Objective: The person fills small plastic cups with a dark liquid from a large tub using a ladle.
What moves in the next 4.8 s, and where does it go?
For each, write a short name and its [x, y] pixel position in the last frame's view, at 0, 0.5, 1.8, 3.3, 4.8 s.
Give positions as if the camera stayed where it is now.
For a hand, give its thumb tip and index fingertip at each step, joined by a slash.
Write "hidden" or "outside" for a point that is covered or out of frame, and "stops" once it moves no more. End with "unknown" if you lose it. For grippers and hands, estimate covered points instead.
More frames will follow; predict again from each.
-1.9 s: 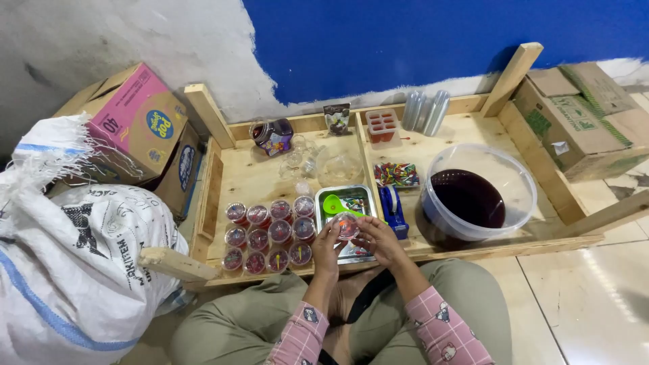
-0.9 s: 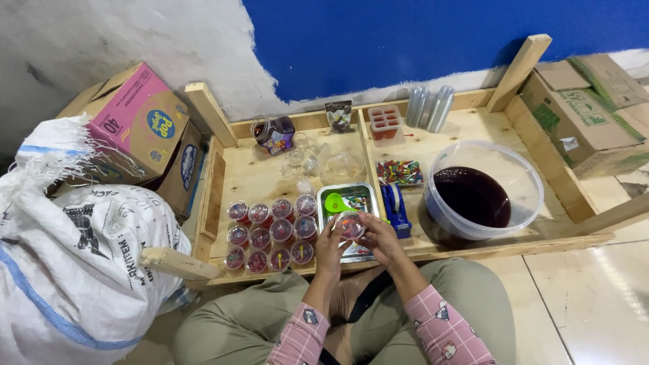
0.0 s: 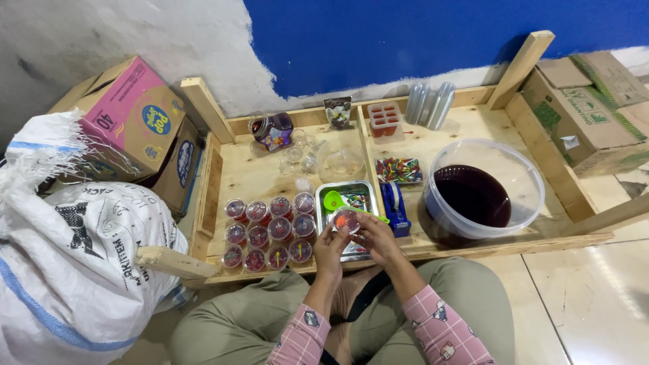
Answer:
right hand: [356, 214]/[356, 215] [345, 230]/[347, 215] [356, 216]/[354, 217] [362, 211]/[359, 221] [362, 209]/[355, 218]

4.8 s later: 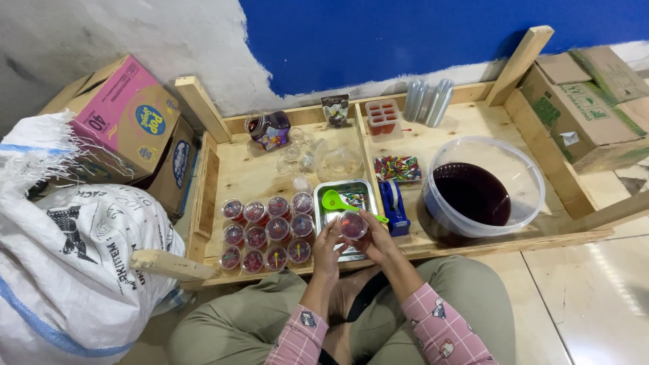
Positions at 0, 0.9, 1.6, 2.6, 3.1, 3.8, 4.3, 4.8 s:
lidded plastic cup of red liquid: [353, 227] [354, 228] [353, 226] [339, 229] [341, 227] stops
left hand: [340, 222]/[338, 217] [348, 230]/[342, 224] [354, 233]/[341, 219] [346, 235]/[329, 222] [335, 232]/[328, 224] [345, 231]/[333, 227] [350, 247]/[344, 242] [354, 249]/[355, 244]
right hand: [360, 208]/[353, 217] [362, 207]/[355, 221] [360, 207]/[357, 218] [350, 214]/[350, 226] [348, 219]/[349, 223] [348, 229]/[350, 224] [358, 240]/[357, 234] [361, 240]/[360, 243]

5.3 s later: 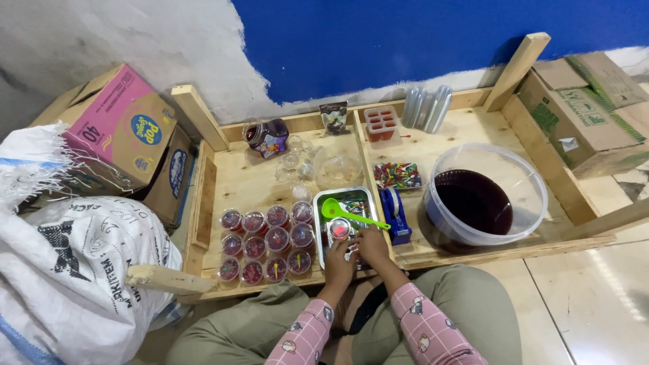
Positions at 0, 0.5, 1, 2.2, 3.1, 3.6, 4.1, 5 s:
left hand: [356, 254]/[358, 242] [345, 238]/[341, 232] [338, 241]/[335, 231] [341, 244]/[335, 231] [343, 245]/[335, 231] [343, 244]/[334, 228] [351, 247]/[356, 235] [403, 227]/[401, 220]
right hand: [357, 241]/[357, 241] [345, 232]/[344, 231] [343, 235]/[336, 224] [344, 238]/[338, 225] [356, 242]/[346, 228] [356, 243]/[344, 226] [373, 237]/[363, 222] [410, 229]/[406, 226]

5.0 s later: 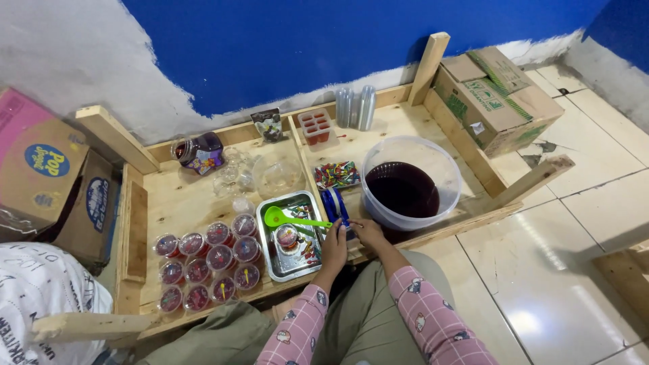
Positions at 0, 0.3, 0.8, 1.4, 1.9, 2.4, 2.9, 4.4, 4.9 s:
left hand: [343, 225]/[342, 219] [341, 223]/[341, 219] [340, 220]/[343, 217] [340, 226]/[343, 226] [341, 228]/[342, 229] [340, 229]/[342, 230] [340, 229]/[342, 228] [285, 246]/[282, 246] [285, 238]/[286, 236]
right hand: [354, 226]/[350, 223] [348, 223]/[348, 226] [346, 222]/[348, 225] [348, 227]/[354, 231] [350, 233]/[355, 235] [351, 235]/[354, 235] [350, 234]/[352, 236] [292, 237]/[293, 237] [289, 241]/[291, 240]

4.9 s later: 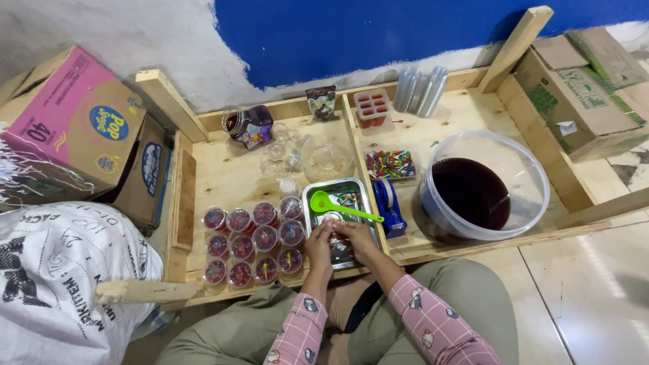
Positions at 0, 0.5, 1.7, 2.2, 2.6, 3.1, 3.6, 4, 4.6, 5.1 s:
lidded plastic cup of red liquid: [332, 223] [332, 223] [327, 222] [327, 223] [328, 223] [329, 224] [329, 227] [331, 228] [323, 233] [272, 249]
tiny yellow plastic spoon: hidden hidden hidden hidden hidden hidden hidden [331, 226] [323, 229] [273, 246]
left hand: [330, 223]/[330, 221] [334, 230]/[333, 229] [336, 242]/[328, 231] [340, 251]/[325, 226] [337, 250]/[328, 231] [340, 250]/[323, 227] [342, 251]/[326, 228] [344, 245]/[316, 225] [313, 236]/[308, 228] [260, 254]/[257, 246]
right hand: [333, 226]/[334, 225] [331, 223]/[333, 219] [326, 222]/[327, 220] [325, 222]/[326, 220] [324, 222]/[325, 220] [337, 219]/[333, 213] [339, 222]/[341, 222] [339, 224]/[340, 221] [334, 227]/[335, 224] [285, 245]/[288, 241]

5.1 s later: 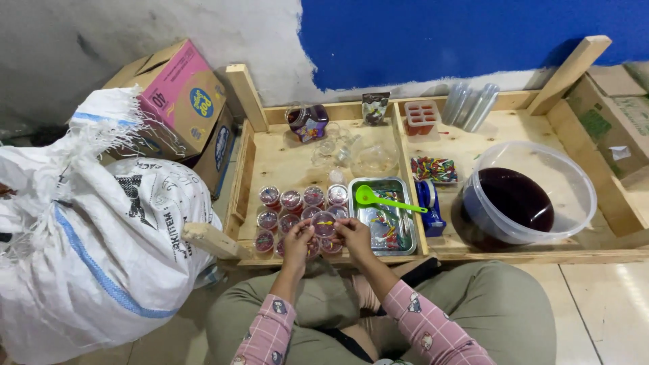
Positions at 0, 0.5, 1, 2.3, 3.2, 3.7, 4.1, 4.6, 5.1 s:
lidded plastic cup of red liquid: [324, 224] [288, 228] stops
tiny yellow plastic spoon: [324, 223] [288, 227] [289, 223] hidden [290, 223] stops
empty clear plastic cup: [337, 177] [337, 177] [337, 177] [337, 177] [341, 170] [351, 167] [382, 197] [386, 224] [388, 227]
left hand: [313, 228]/[310, 221] [276, 231]/[273, 225] [276, 227]/[273, 220] [319, 199]/[312, 184] [335, 159]/[325, 165] [335, 157]/[332, 159] [386, 201]/[368, 194] [400, 229]/[373, 213] [397, 237]/[376, 217]
right hand: [335, 223]/[337, 222] [294, 234]/[297, 225] [294, 235]/[296, 219] [338, 208]/[335, 200] [351, 179]/[345, 172] [368, 166]/[367, 160] [402, 190]/[403, 186] [401, 222]/[399, 213] [413, 215]/[414, 206]

